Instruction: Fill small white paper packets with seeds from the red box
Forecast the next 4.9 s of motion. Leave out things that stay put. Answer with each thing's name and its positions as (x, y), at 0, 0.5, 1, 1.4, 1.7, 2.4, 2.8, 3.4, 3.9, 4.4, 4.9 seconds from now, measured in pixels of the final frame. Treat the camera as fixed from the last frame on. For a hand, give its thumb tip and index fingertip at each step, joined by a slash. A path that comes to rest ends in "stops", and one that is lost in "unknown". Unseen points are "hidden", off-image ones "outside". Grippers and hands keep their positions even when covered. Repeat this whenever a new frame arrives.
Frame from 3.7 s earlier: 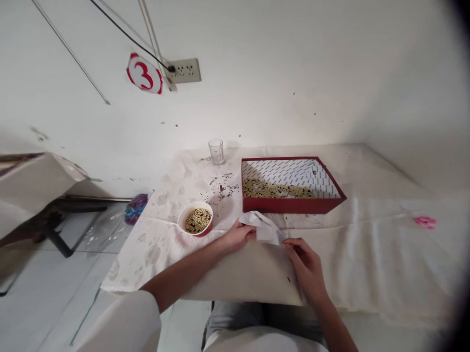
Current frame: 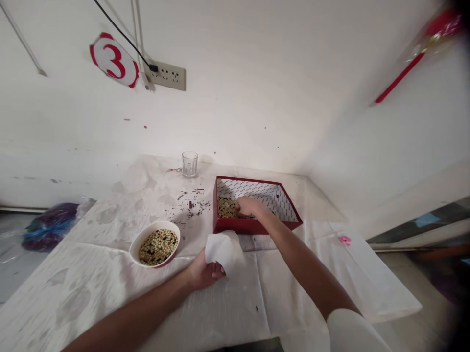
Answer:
left hand: (223, 247)/(222, 256) (229, 247)/(231, 240) (229, 251)/(231, 247) (228, 248)/(232, 242) (228, 249)/(228, 245) (230, 249)/(228, 244) (228, 250)/(232, 242) (227, 247)/(233, 240) (228, 246)/(230, 240) (229, 246)/(229, 241) (228, 246)/(229, 243)
right hand: (240, 216)/(240, 216) (243, 240)/(241, 242) (237, 254)/(234, 252) (234, 250)/(231, 248) (231, 252)/(228, 249) (232, 250)/(229, 249) (233, 252)/(230, 251) (235, 254)/(232, 253) (235, 250)/(231, 247) (234, 250)/(231, 246) (234, 254)/(232, 249)

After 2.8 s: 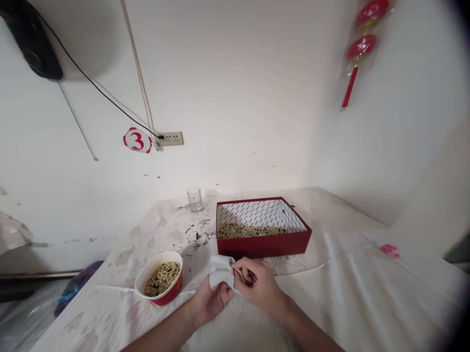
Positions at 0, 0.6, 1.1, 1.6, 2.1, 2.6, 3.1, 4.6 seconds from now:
white paper tissue: (222, 272) (222, 274) (224, 270) (226, 273) (225, 275) (225, 277) (226, 279) (226, 287)
right hand: (237, 275)/(234, 275) (238, 277)/(234, 275) (238, 272)/(234, 270) (238, 272)/(234, 269) (237, 277)/(236, 272) (236, 280)/(237, 276) (238, 279)/(238, 274) (186, 248)/(181, 245)

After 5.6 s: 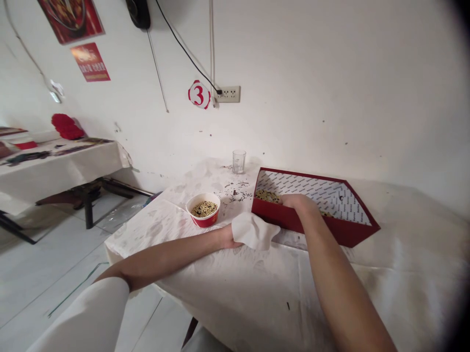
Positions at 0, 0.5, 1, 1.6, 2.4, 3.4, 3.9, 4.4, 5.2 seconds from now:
right hand: (282, 217)/(281, 216) (281, 211)/(281, 214) (273, 179)/(272, 183) (272, 220)/(267, 216) (268, 223)/(260, 217) (271, 228)/(263, 225) (270, 227)/(265, 226) (270, 225)/(263, 221) (270, 226)/(266, 224)

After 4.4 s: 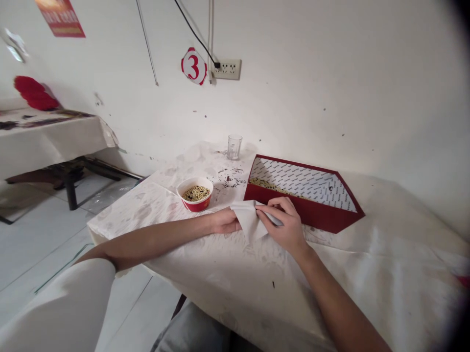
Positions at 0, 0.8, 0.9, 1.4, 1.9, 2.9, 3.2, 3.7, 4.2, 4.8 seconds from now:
white paper tissue: (248, 218) (245, 213) (246, 215) (246, 216) (253, 202) (249, 233) (258, 227) (254, 220) (250, 220) (249, 218)
left hand: (254, 213)/(257, 213) (254, 213)/(257, 208) (255, 213)/(258, 209) (253, 212)/(256, 209) (249, 207)/(255, 206) (245, 216)/(255, 221) (249, 229)/(258, 222) (253, 210)/(261, 214) (250, 208)/(258, 208) (255, 214)/(257, 211)
right hand: (262, 211)/(255, 206) (262, 212)/(258, 210) (262, 212)/(258, 209) (261, 213)/(256, 210) (263, 200)/(257, 194) (208, 179)/(203, 173) (281, 186)/(276, 185) (275, 202)/(274, 203) (273, 190)/(275, 193) (261, 209)/(259, 210)

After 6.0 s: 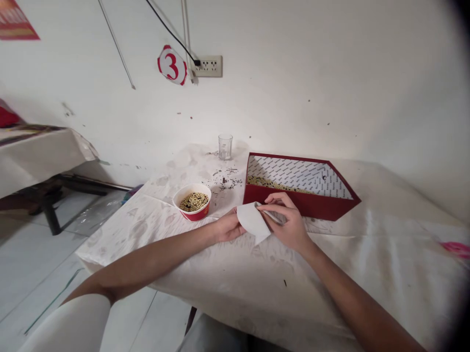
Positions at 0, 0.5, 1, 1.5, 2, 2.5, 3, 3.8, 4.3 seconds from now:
left hand: (256, 214)/(257, 211) (254, 207)/(259, 210) (257, 215)/(259, 209) (260, 218)/(258, 213) (258, 215)/(258, 212) (256, 213)/(257, 212) (250, 209)/(259, 207) (254, 214)/(268, 208) (258, 213)/(261, 210)
right hand: (264, 211)/(256, 208) (261, 214)/(252, 210) (266, 211)/(261, 209) (264, 214)/(255, 215) (261, 213)/(255, 213) (262, 211)/(256, 210) (269, 209)/(262, 203) (272, 206)/(268, 203) (263, 212)/(258, 208)

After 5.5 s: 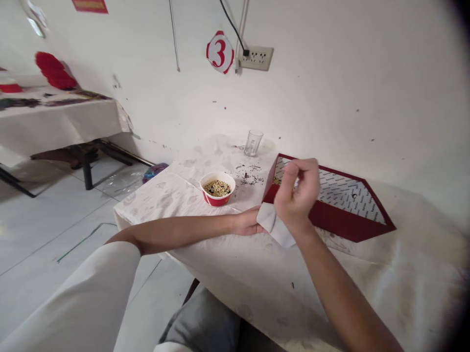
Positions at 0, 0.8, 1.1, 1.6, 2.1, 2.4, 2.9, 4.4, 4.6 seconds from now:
white paper tissue: (274, 225) (278, 234) (281, 227) (279, 220) (279, 218) (279, 217) (276, 214) stops
left hand: (279, 216)/(282, 215) (276, 226)/(277, 223) (279, 223)/(282, 219) (276, 212)/(278, 211) (276, 209)/(280, 207) (276, 210)/(279, 207) (277, 210)/(280, 206) (278, 212)/(279, 211) (277, 211)/(278, 208)
right hand: (291, 169)/(281, 170) (302, 199)/(296, 198) (301, 208)/(299, 209) (301, 206)/(296, 205) (302, 207)/(299, 206) (303, 198)/(296, 196) (293, 207)/(288, 206) (286, 215)/(286, 196) (285, 214)/(289, 193)

